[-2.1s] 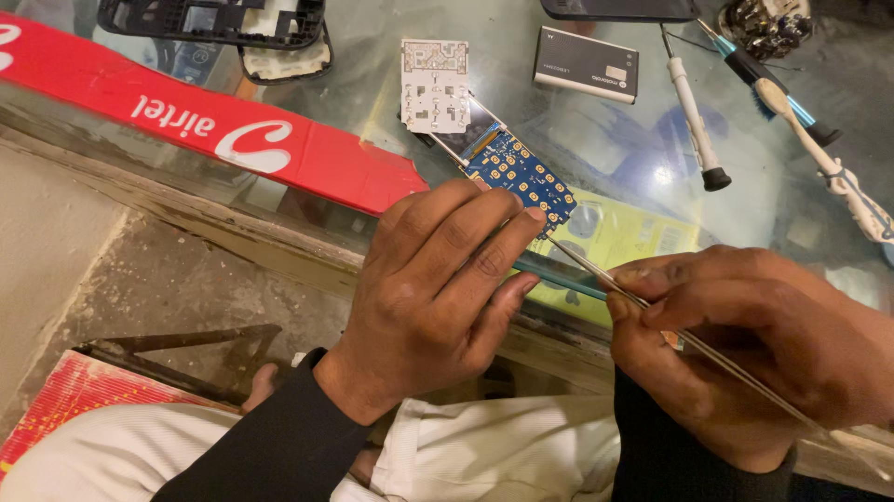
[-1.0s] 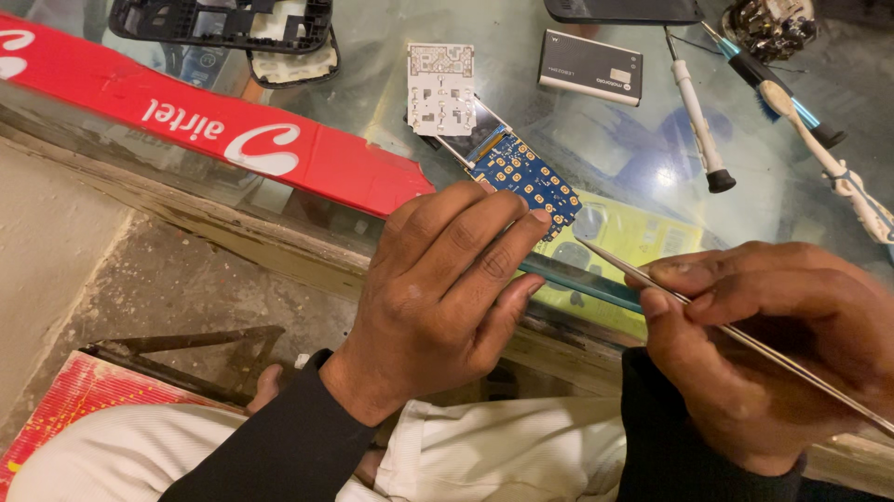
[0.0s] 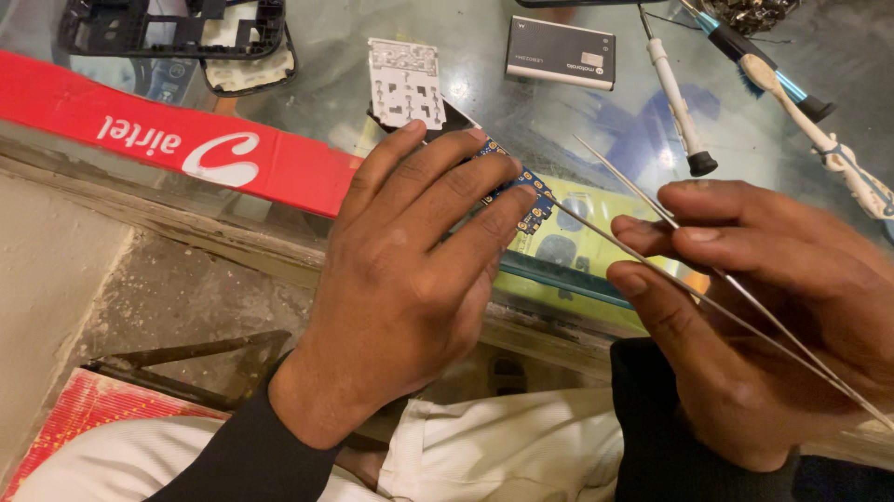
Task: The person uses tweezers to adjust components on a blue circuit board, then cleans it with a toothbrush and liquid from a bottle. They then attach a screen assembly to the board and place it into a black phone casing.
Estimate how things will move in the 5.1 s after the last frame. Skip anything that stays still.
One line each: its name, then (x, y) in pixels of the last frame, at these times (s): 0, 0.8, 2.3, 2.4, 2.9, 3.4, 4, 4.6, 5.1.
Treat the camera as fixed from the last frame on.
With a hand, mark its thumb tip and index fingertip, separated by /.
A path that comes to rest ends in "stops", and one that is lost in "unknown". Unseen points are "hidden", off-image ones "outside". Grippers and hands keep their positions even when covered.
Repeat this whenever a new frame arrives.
blue phone circuit board: (506, 174) (542, 196) (462, 158) (462, 159) (470, 157) stops
metal tweezers: (719, 289) (734, 290) (710, 281) (713, 276) (709, 271) (707, 249) (704, 272) (706, 250) (712, 239)
left hand: (492, 238)/(523, 193) (505, 187)/(543, 163) (508, 280)/(516, 238) (504, 282)/(515, 237) (502, 283)/(526, 235) stops
right hand: (637, 266)/(715, 238) (680, 267)/(750, 270) (644, 251)/(694, 272) (642, 244)/(683, 269) (644, 242)/(679, 256) (640, 242)/(683, 242) (631, 249)/(699, 191) (636, 224)/(713, 174) (639, 218)/(715, 176)

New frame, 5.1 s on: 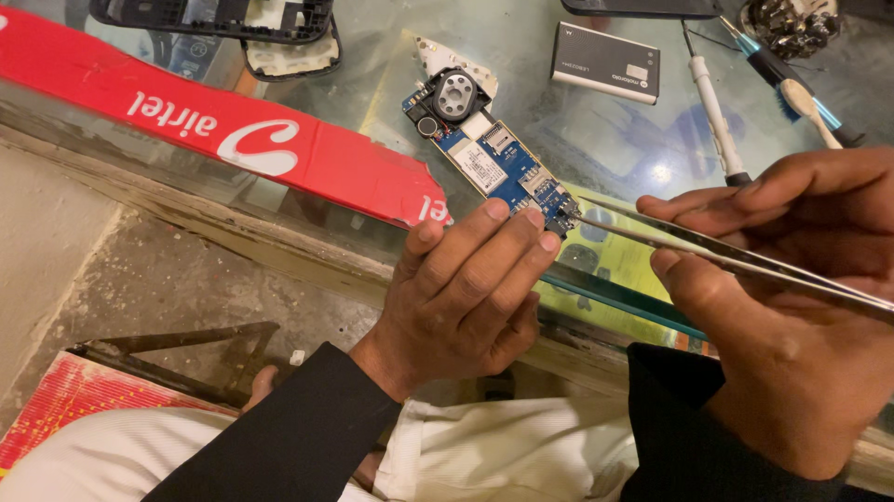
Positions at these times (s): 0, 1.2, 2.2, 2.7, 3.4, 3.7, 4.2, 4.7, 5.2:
right hand: (666, 234)/(750, 198) (671, 236)/(756, 207) (669, 241)/(753, 213) (671, 238)/(755, 204) (672, 240)/(754, 225) (671, 245)/(756, 224) (671, 246)/(756, 230) stops

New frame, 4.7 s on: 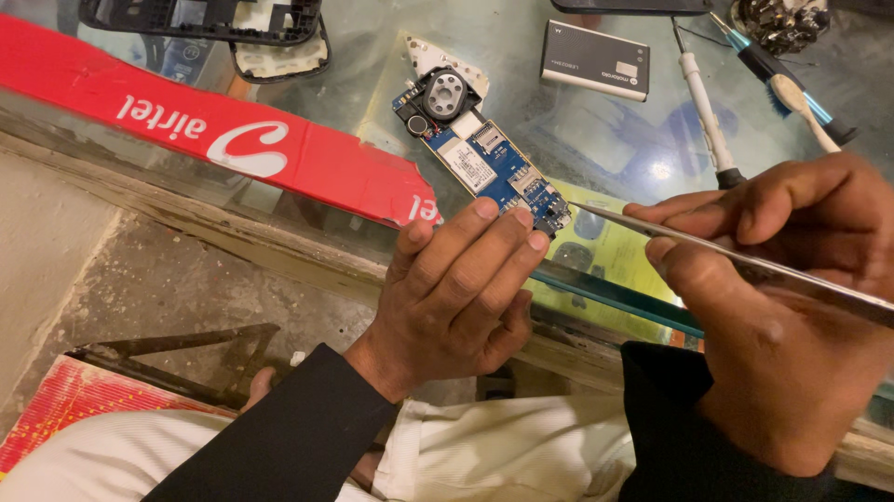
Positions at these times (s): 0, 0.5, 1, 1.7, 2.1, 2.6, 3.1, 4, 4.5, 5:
right hand: (671, 230)/(745, 229) (665, 241)/(749, 230) (672, 240)/(765, 229) (665, 239)/(744, 236) (685, 236)/(776, 220) (670, 238)/(760, 233) (661, 237)/(751, 235) (659, 235)/(744, 249) (661, 239)/(758, 236) (662, 233)/(756, 237)

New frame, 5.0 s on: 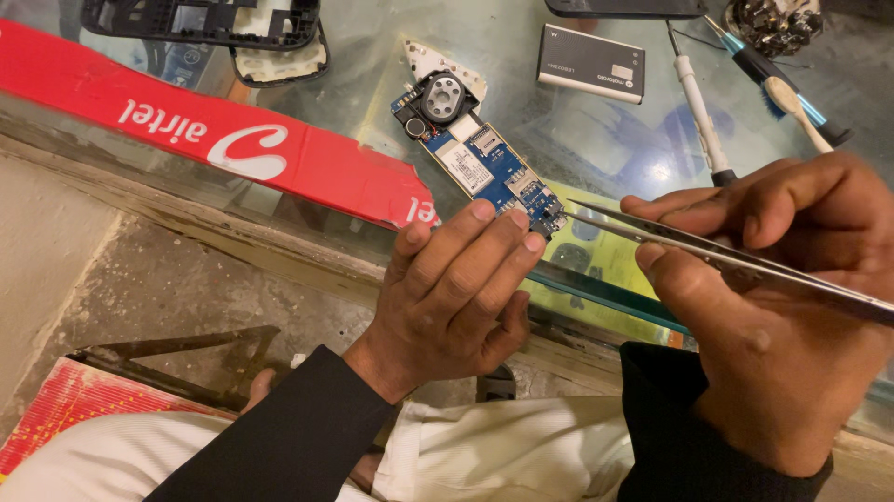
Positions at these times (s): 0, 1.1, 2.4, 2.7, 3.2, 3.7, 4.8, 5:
metal tweezers: (732, 259) (727, 261) (726, 263) (727, 263) (731, 259) (792, 230) (641, 192) (641, 192)
white toothbrush: (807, 125) (807, 125) (807, 125) (807, 125) (807, 125) (807, 125) (807, 125) (849, 179)
left hand: (508, 286)/(535, 241) (508, 284)/(536, 238) (507, 285)/(537, 238) (506, 285)/(537, 240) (507, 285)/(536, 238) (509, 280)/(519, 266) (521, 280)/(547, 218) (523, 277)/(548, 219)
right hand: (659, 234)/(752, 238) (658, 239)/(745, 245) (663, 237)/(742, 244) (654, 240)/(740, 240) (677, 237)/(752, 243) (730, 235)/(790, 235) (843, 207)/outside (852, 235)/(872, 217)

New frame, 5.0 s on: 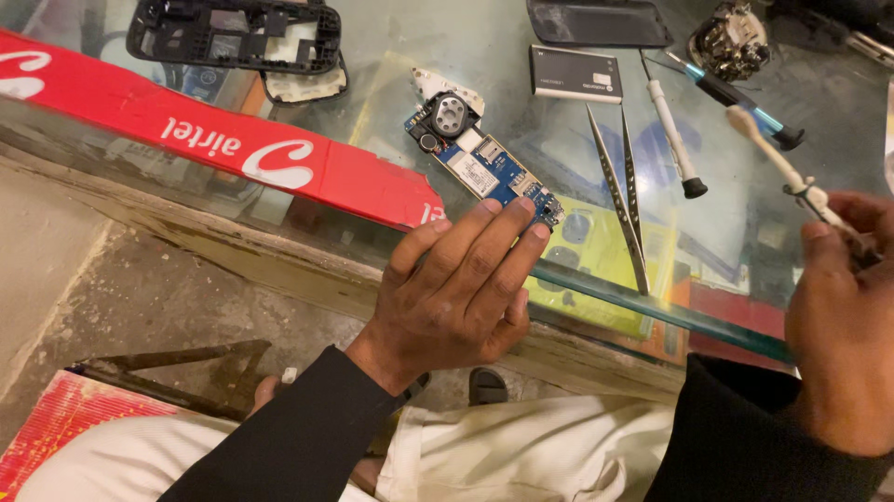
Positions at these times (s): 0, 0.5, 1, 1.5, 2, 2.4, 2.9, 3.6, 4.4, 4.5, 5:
white toothbrush: (799, 185) (612, 314) (596, 310) (584, 276) (573, 290) (537, 320) hidden hidden (456, 375) stops
left hand: (518, 279)/(540, 224) (514, 282)/(538, 222) (517, 282)/(539, 219) (515, 283)/(532, 221) (527, 294)/(537, 226) (529, 289)/(537, 223) (532, 290)/(532, 224) (538, 289)/(539, 220) (545, 294)/(556, 217) (545, 296)/(559, 220) (545, 302)/(555, 229)
right hand: (810, 237)/(826, 220) (653, 397)/(658, 345) (588, 337)/(588, 279) (591, 320)/(607, 275) (563, 377)/(573, 311) (554, 366)/(559, 320) (627, 310)/(635, 320) (452, 411)/(428, 396) (410, 458)/(395, 452) (415, 482)/(408, 459) outside

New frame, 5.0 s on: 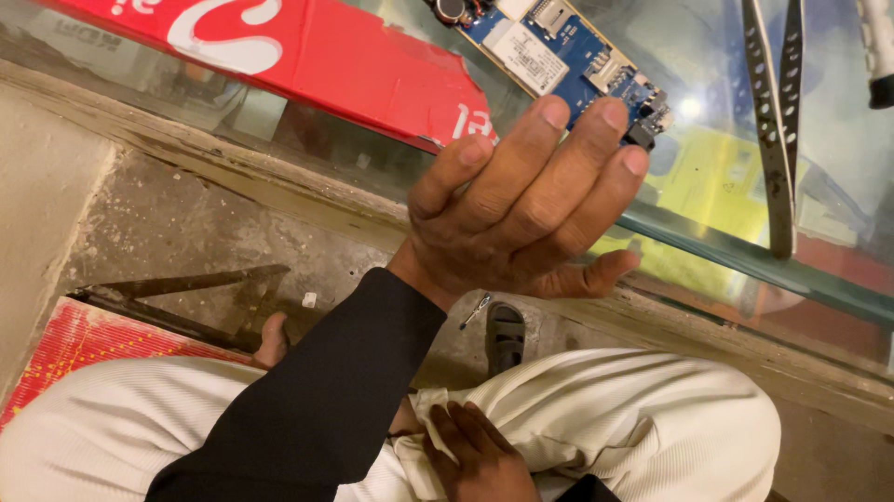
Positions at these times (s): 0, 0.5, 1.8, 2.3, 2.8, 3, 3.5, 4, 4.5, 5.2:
blue phone circuit board: (548, 49) (515, 31) (489, 88) (496, 159) (516, 118) (515, 116) (519, 106) (507, 71) (508, 67) (500, 58)
metal tweezers: (777, 112) (777, 112) (777, 112) (777, 112) (743, 140) (803, 136) (777, 170) (859, 60) (858, 67) (860, 41)
left hand: (599, 250)/(626, 155) (581, 211)/(587, 113) (587, 275)/(587, 181) (582, 336)/(587, 256) (595, 304)/(611, 197) (596, 301)/(606, 201) (599, 297)/(618, 180) (632, 271)/(609, 142) (630, 256)/(604, 131) (624, 254)/(599, 128)
right hand: (438, 462)/(429, 432) (849, 314)/outside (818, 391)/outside unknown

